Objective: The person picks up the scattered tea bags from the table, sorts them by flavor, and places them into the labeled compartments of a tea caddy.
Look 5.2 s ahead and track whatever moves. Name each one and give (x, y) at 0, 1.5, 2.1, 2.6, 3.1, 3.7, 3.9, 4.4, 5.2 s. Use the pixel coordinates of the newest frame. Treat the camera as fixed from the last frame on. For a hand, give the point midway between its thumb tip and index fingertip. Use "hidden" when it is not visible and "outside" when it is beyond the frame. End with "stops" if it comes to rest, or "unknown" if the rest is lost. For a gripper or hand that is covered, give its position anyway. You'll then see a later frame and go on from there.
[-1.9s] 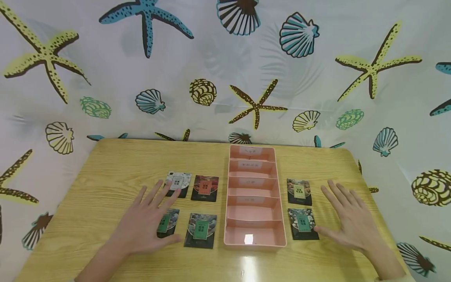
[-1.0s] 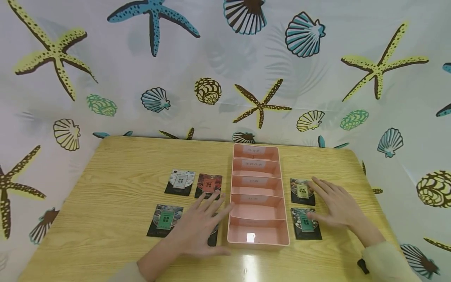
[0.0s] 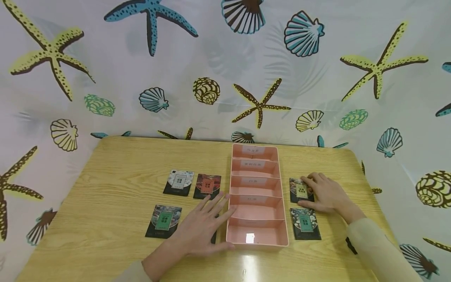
yellow-label tea bag: (302, 190) (300, 188) (297, 167) (292, 155) (279, 145) (258, 150) (256, 154) stops
right hand: (281, 185) (285, 176) (284, 163) (278, 151) (267, 141) (246, 145) (243, 149) (242, 152) (257, 149)

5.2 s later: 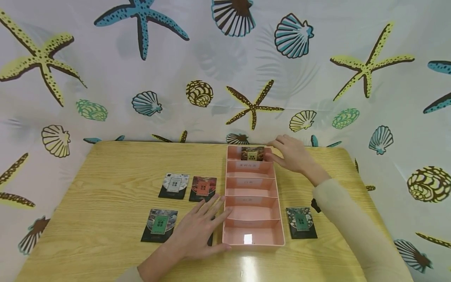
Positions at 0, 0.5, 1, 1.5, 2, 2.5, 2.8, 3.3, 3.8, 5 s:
teal-label floral tea bag: (302, 222) (302, 222) (302, 222) (302, 222) (302, 223) (302, 223) (303, 220) (305, 217) (304, 213) (300, 186)
right hand: (252, 150) (267, 165) (272, 182) (273, 202) (274, 209) (275, 209) (276, 207) (279, 203) (280, 198) (281, 177)

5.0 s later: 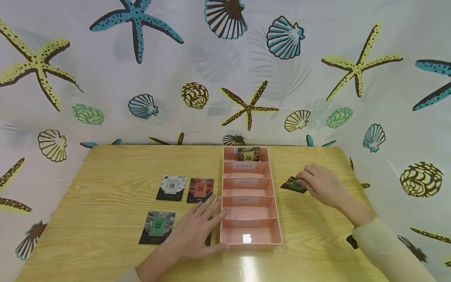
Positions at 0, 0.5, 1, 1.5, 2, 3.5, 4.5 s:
teal-label floral tea bag: (296, 185) (289, 175) (278, 166) (262, 163) (249, 167) stops
right hand: (277, 176) (274, 166) (265, 161) (251, 158) (237, 161) (245, 167) (253, 193)

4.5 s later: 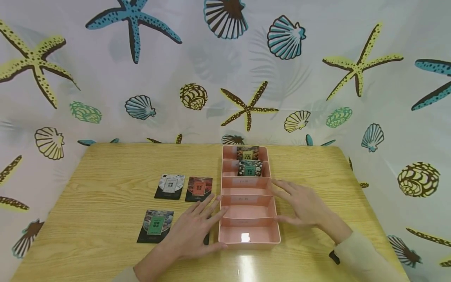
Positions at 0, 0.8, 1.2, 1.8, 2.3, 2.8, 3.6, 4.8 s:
white-label tea bag: (170, 186) (170, 186) (170, 186) (170, 186) (170, 186) (170, 190) (169, 189) (193, 184)
left hand: (216, 216) (215, 219) (191, 204) (170, 184) (168, 183) (167, 183) (163, 182) (182, 175)
right hand: (254, 195) (261, 206) stops

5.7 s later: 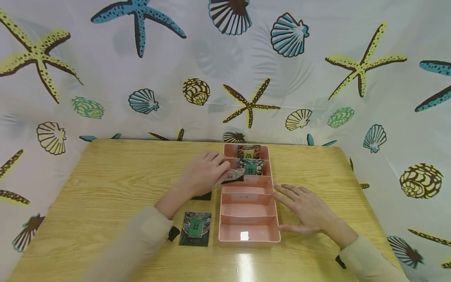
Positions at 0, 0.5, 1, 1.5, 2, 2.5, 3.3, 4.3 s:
white-label tea bag: (232, 175) (244, 181) (242, 187) (235, 186) stops
left hand: (216, 168) (230, 172) (231, 180) (221, 179) (204, 195) (194, 210) (192, 216) (189, 212)

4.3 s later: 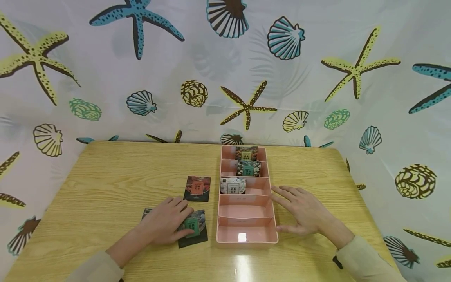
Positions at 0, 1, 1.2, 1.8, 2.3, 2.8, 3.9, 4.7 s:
green-label tea bag: (191, 228) (190, 231) (190, 228) (195, 215) (212, 213) (233, 222) (235, 231) (235, 231)
left hand: (187, 214) (184, 213) (184, 211) (184, 200) (198, 198) (217, 207) (221, 212) (183, 209)

